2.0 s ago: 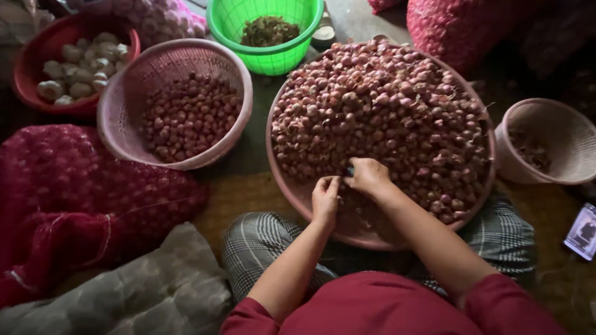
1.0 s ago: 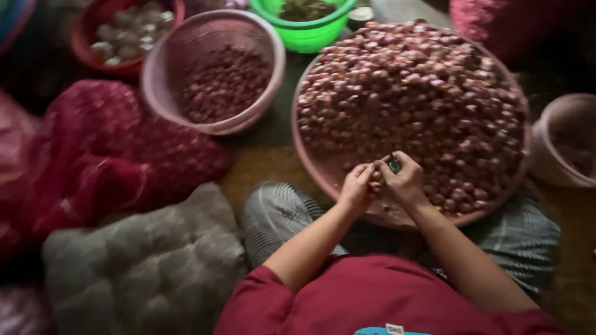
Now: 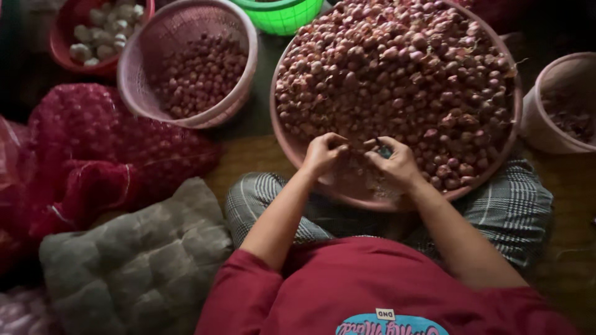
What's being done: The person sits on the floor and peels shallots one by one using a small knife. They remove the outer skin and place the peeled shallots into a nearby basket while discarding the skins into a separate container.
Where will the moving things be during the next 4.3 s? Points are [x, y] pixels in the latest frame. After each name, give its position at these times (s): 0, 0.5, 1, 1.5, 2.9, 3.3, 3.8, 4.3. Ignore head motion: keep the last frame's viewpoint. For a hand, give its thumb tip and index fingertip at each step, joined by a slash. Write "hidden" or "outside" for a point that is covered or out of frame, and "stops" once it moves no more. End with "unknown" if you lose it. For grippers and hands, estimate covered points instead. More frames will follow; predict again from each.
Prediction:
small knife with teal handle: [384, 151] [427, 134] [417, 135] [434, 133] [414, 135] [421, 134] [404, 141] [401, 137]
shallot: [359, 147] [407, 135] [408, 133] [417, 132] [374, 132] [405, 135] [396, 133] [390, 131]
left hand: [346, 147]/[347, 140] [400, 140]/[399, 134] [405, 134]/[403, 129] [416, 142]/[417, 130] [376, 134]/[380, 125] [400, 138]/[400, 138] [394, 134]/[389, 126] [387, 131]/[383, 123]
right hand: [367, 153]/[367, 145] [415, 132]/[407, 129] [417, 135]/[413, 130] [420, 135]/[417, 133] [400, 139]/[401, 129] [407, 134]/[404, 134] [407, 133]/[399, 127] [402, 134]/[393, 130]

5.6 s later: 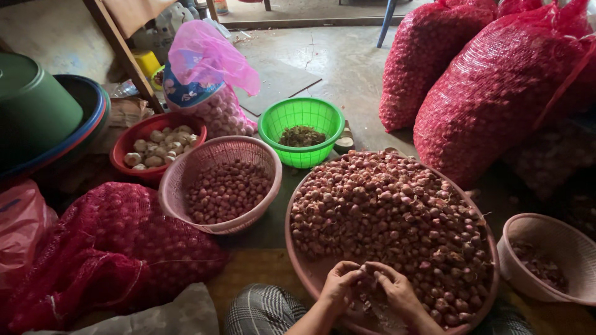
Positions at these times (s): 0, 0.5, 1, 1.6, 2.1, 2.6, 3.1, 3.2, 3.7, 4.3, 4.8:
small knife with teal handle: [372, 277] [370, 278] [364, 280] [351, 277] [366, 281] [361, 273] [368, 269] [370, 267] [358, 267] [350, 271] [370, 274]
shallot: [363, 270] [362, 269] [355, 270] [341, 268] hidden hidden hidden hidden hidden hidden hidden
shallot: hidden hidden hidden hidden hidden [350, 271] [352, 265] [354, 264] [348, 260] [342, 267] [339, 265]
left hand: [360, 269]/[357, 264] [358, 269]/[355, 263] [351, 268]/[348, 264] [339, 272]/[335, 260] [339, 271]/[341, 266] [347, 270]/[346, 270] [349, 267]/[350, 268] [349, 269]/[351, 267] [344, 266]/[346, 267] [342, 272]/[341, 271] [336, 269]/[339, 265]
right hand: [377, 274]/[368, 265] [376, 276]/[365, 267] [367, 275]/[359, 264] [351, 277]/[344, 264] [364, 267]/[358, 259] [350, 274]/[348, 266] [355, 266]/[355, 265] [355, 263]/[355, 264] [359, 263]/[355, 249] [348, 272]/[348, 266] [360, 270]/[360, 261]

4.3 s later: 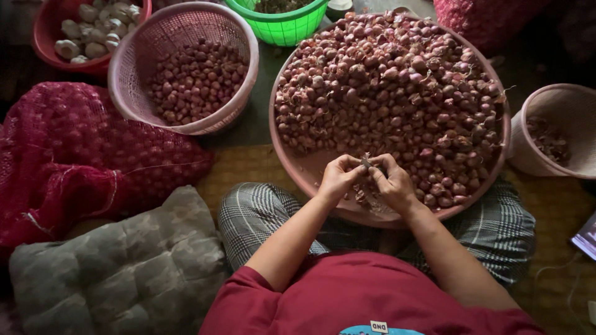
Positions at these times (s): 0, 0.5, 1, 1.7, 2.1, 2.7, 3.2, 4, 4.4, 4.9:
small knife with teal handle: [374, 167] [395, 168] [378, 177] [386, 167] [379, 167] [374, 175] [376, 166] [334, 184] [370, 163] [367, 169]
shallot: [365, 163] [361, 161] [344, 162] hidden hidden hidden hidden hidden hidden hidden
shallot: hidden hidden hidden hidden [362, 165] [361, 172] [313, 155] [309, 161] hidden hidden
left hand: [364, 167]/[362, 166] [359, 165]/[361, 162] [346, 158]/[346, 161] [343, 164]/[343, 159] [354, 163]/[355, 164] [355, 173]/[354, 174] [312, 142]/[313, 149] [299, 139]/[306, 152] [344, 164]/[347, 164] [343, 164]/[346, 163]
right hand: [373, 169]/[372, 162] [384, 164]/[384, 156] [375, 184]/[373, 166] [372, 170]/[377, 157] [363, 172]/[366, 149] [360, 179]/[361, 175] [363, 170]/[364, 157] [337, 192]/[332, 181] [357, 165]/[356, 164] [354, 171]/[356, 161]

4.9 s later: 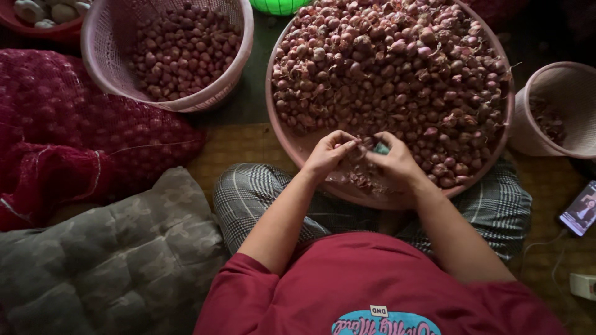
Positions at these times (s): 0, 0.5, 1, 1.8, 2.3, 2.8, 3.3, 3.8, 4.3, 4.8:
small knife with teal handle: [380, 148] [383, 141] [403, 136] [384, 139] [385, 140] [385, 139] [389, 135] [386, 142] [392, 139] [388, 142]
shallot: [362, 144] [350, 144] hidden hidden hidden hidden hidden hidden hidden hidden
left hand: [353, 143]/[356, 141] [357, 146]/[356, 145] [293, 59]/[268, 12] [361, 143]/[360, 139] [363, 143]/[361, 144] [364, 146]/[363, 141] [364, 144]/[365, 138] [363, 150]/[359, 148] [361, 148]/[358, 143] [362, 147]/[365, 141]
right hand: [367, 150]/[368, 139] [370, 142]/[371, 144] [390, 138]/[393, 130] [370, 142]/[366, 138] [371, 140]/[369, 139] [371, 136]/[369, 138] [375, 132]/[374, 132] [371, 145]/[369, 142] [377, 140]/[372, 139] [371, 142]/[368, 140]

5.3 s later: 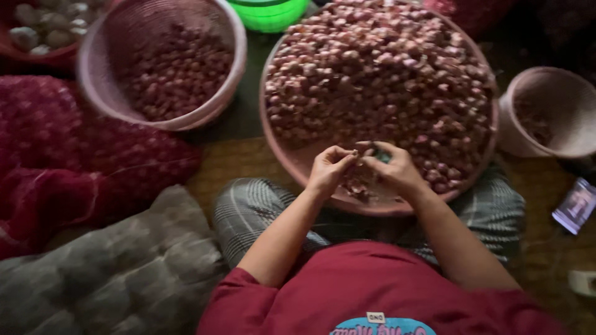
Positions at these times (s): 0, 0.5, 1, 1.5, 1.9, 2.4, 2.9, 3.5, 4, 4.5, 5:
small knife with teal handle: [381, 155] [541, 128] [408, 153] [382, 151] [362, 151] [359, 152] [361, 159] [392, 144] [375, 155] stops
left hand: [352, 155]/[352, 155] [355, 185]/[363, 166] [341, 167]/[346, 165] [345, 166]/[340, 161] [341, 155]/[342, 152] [344, 152]/[341, 146] [347, 156]/[343, 152] [345, 155]/[347, 152] [351, 157]/[351, 147] [351, 155]/[353, 153] [351, 158]/[352, 154]
right hand: [366, 159]/[361, 149] [520, 121]/[541, 129] [404, 154]/[400, 146] [356, 157]/[359, 148] [349, 157]/[349, 155] [357, 156]/[351, 145] [357, 159]/[352, 153] [382, 148]/[396, 141] [360, 157]/[359, 152] stops

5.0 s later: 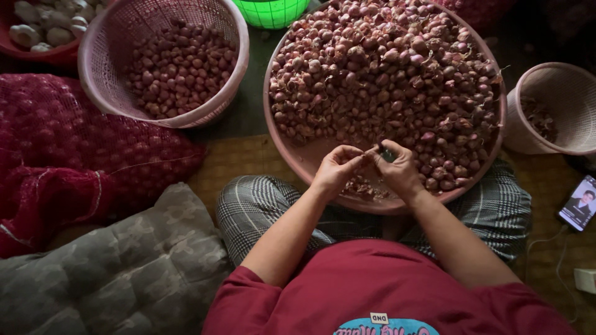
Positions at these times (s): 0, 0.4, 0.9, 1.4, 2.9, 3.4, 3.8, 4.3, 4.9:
small knife with teal handle: [386, 154] [381, 155] [389, 147] [374, 158] [382, 154] [372, 158] [376, 159] [384, 159] [415, 144]
shallot: [368, 154] [365, 153] [366, 148] [360, 151] [358, 150] [362, 151] [363, 154] [367, 154] [351, 156]
left hand: [359, 157]/[360, 152] [354, 153]/[355, 150] [358, 154]/[362, 150] [357, 154]/[354, 152] [352, 149]/[355, 144] [360, 152]/[360, 149] [362, 159]/[359, 156] [360, 154]/[359, 151] [352, 147]/[355, 157]
right hand: [370, 152]/[370, 152] [362, 162]/[362, 155] [378, 149]/[379, 135] [370, 159]/[366, 150] [378, 155]/[374, 137] [372, 161]/[369, 146] [375, 161]/[369, 155] [371, 160]/[372, 151] [412, 148]/[417, 134]

